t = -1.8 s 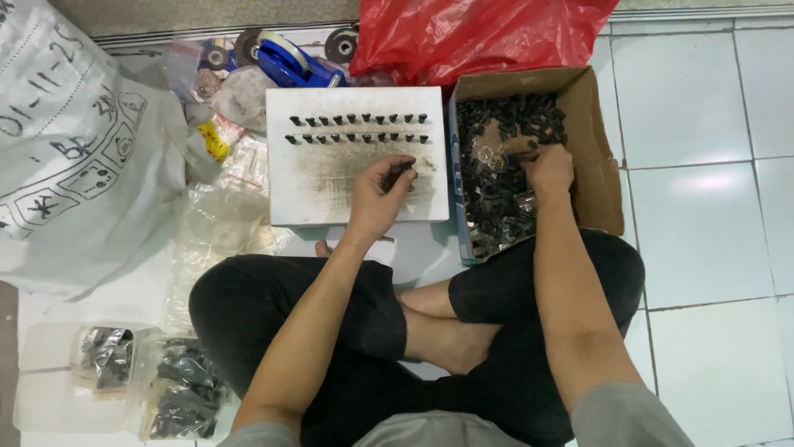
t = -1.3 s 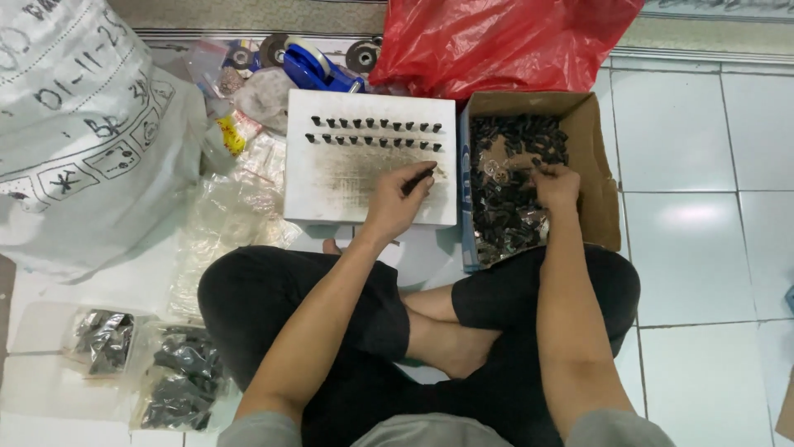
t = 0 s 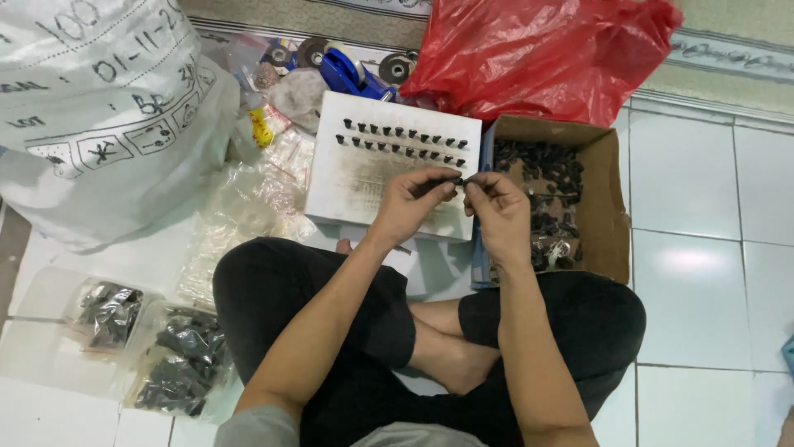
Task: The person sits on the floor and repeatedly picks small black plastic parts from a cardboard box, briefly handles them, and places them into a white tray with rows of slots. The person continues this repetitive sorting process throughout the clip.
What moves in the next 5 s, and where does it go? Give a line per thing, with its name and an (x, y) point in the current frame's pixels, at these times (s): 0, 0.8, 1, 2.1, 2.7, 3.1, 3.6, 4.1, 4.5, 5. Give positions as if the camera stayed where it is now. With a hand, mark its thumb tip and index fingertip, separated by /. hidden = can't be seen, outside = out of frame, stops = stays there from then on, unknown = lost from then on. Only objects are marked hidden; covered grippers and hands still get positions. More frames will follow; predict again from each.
left hand: (453, 183)/(458, 169) (435, 189)/(442, 178) (438, 194)/(445, 182) (437, 194)/(442, 183) (433, 184)/(440, 172) (451, 195)/(455, 175) (444, 208)/(444, 181) (448, 213)/(445, 181) (449, 212)/(446, 182) (454, 208)/(457, 190)
right hand: (470, 184)/(469, 183) (448, 191)/(449, 191) (451, 193)/(451, 191) (451, 195)/(445, 194) (450, 189)/(449, 183) (465, 191)/(470, 184) (462, 181)/(463, 174) (461, 181)/(459, 174) (462, 183)/(464, 170) (549, 194)/(554, 187)

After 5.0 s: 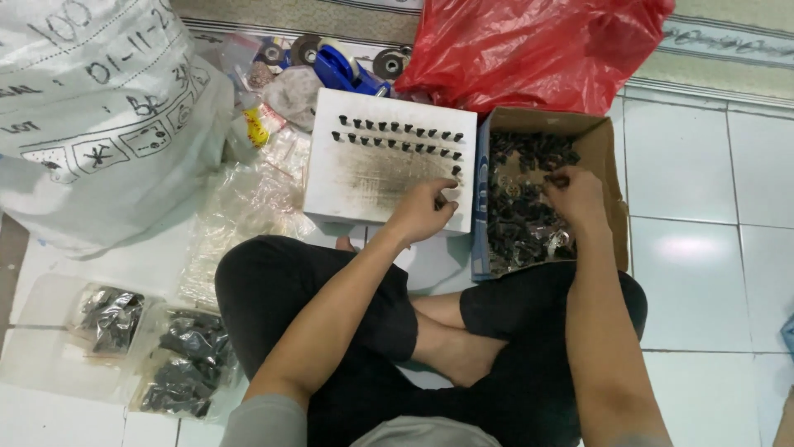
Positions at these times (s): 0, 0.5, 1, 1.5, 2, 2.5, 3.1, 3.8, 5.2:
small black plastic part: hidden hidden hidden hidden hidden hidden (414, 176) (409, 184) (439, 166)
left hand: (453, 202)/(456, 183) (519, 197)/(524, 195) (512, 190)/(510, 196) (503, 194)/(500, 196) (548, 189)/(537, 184) (520, 194)/(523, 186) (405, 181)/(405, 167) (406, 184)/(408, 172) (433, 202)/(429, 170)
right hand: (547, 185)/(552, 178) (531, 189)/(534, 184) (540, 185)/(538, 185) (540, 190)/(540, 193) (534, 195)/(535, 192) (544, 201)/(544, 203) (428, 177)/(425, 174) (412, 185)/(412, 185) (447, 171)/(446, 163)

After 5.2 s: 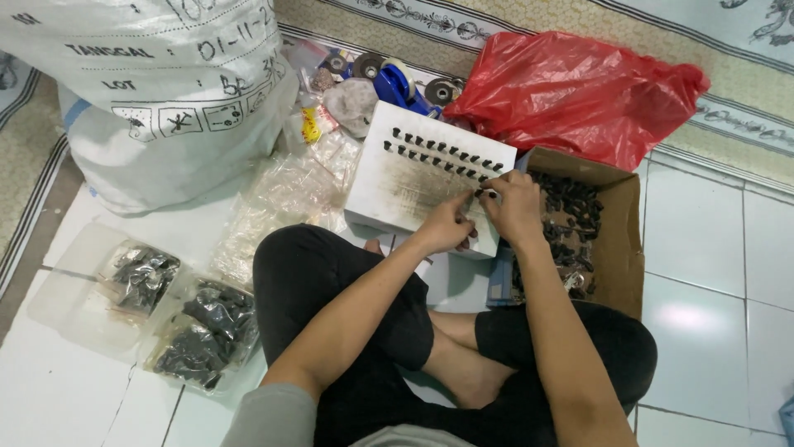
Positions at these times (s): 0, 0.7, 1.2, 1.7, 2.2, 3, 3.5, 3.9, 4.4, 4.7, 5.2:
small black plastic part: hidden hidden hidden hidden (560, 230) (480, 194) (475, 191) (475, 191) (485, 176) (475, 187) (470, 189)
left hand: (472, 224)/(471, 194) (563, 201)/(562, 211) (555, 206)/(552, 216) (576, 214)/(567, 210) (568, 229)/(560, 225) (471, 196)/(476, 188) (467, 193)/(470, 183) (467, 193)/(471, 184) (456, 193)/(458, 172) (467, 213)/(465, 188) (473, 217)/(467, 193)
right hand: (485, 199)/(485, 191) (571, 219)/(566, 208) (562, 222)/(559, 214) (577, 213)/(572, 211) (560, 230)/(563, 230) (489, 197)/(489, 193) (476, 195)/(478, 200) (475, 196)/(477, 196) (490, 180)/(491, 172) (481, 193)/(480, 188) (476, 197)/(477, 188)

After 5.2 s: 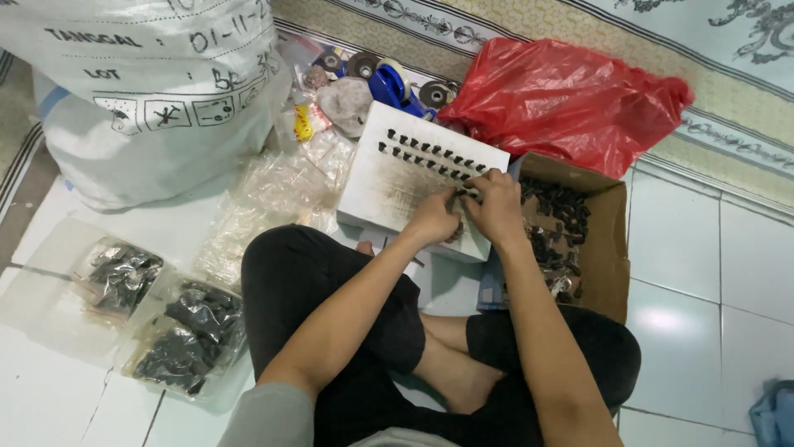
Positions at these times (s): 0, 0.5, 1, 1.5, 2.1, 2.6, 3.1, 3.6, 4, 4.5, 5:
small black plastic part: hidden hidden hidden hidden hidden (570, 224) (496, 192) (471, 187) (470, 192) (473, 197) (473, 170)
left hand: (463, 220)/(457, 195) (497, 213)/(506, 201) (558, 200)/(555, 205) (556, 207)/(554, 215) (545, 207)/(545, 216) (563, 216)/(559, 213) (466, 181)/(472, 179) (464, 180)/(467, 177) (464, 191)/(467, 185) (465, 196)/(469, 193) (464, 168)/(472, 162)
right hand: (466, 199)/(467, 191) (545, 200)/(550, 195) (540, 218)/(541, 218) (544, 224)/(549, 216) (546, 241)/(541, 247) (569, 225)/(575, 224) (501, 198)/(502, 197) (476, 191)/(477, 191) (474, 198)/(472, 199) (474, 205)/(474, 204) (477, 176)/(481, 168)

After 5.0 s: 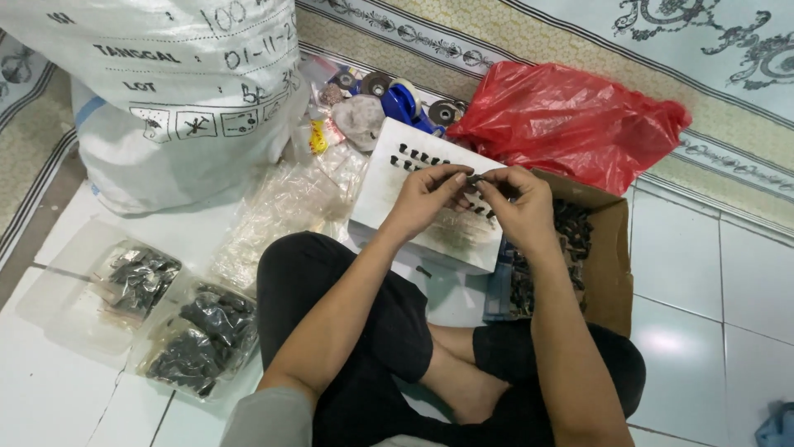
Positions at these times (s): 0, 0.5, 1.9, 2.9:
small black plastic part: (474, 179) (460, 198) stops
left hand: (465, 177)/(473, 172) (451, 227)/(451, 201) (555, 258)/(560, 254) (536, 252)/(533, 259)
right hand: (477, 184)/(481, 177) (467, 203)/(468, 199) (565, 273)/(571, 270) (558, 261)/(551, 263)

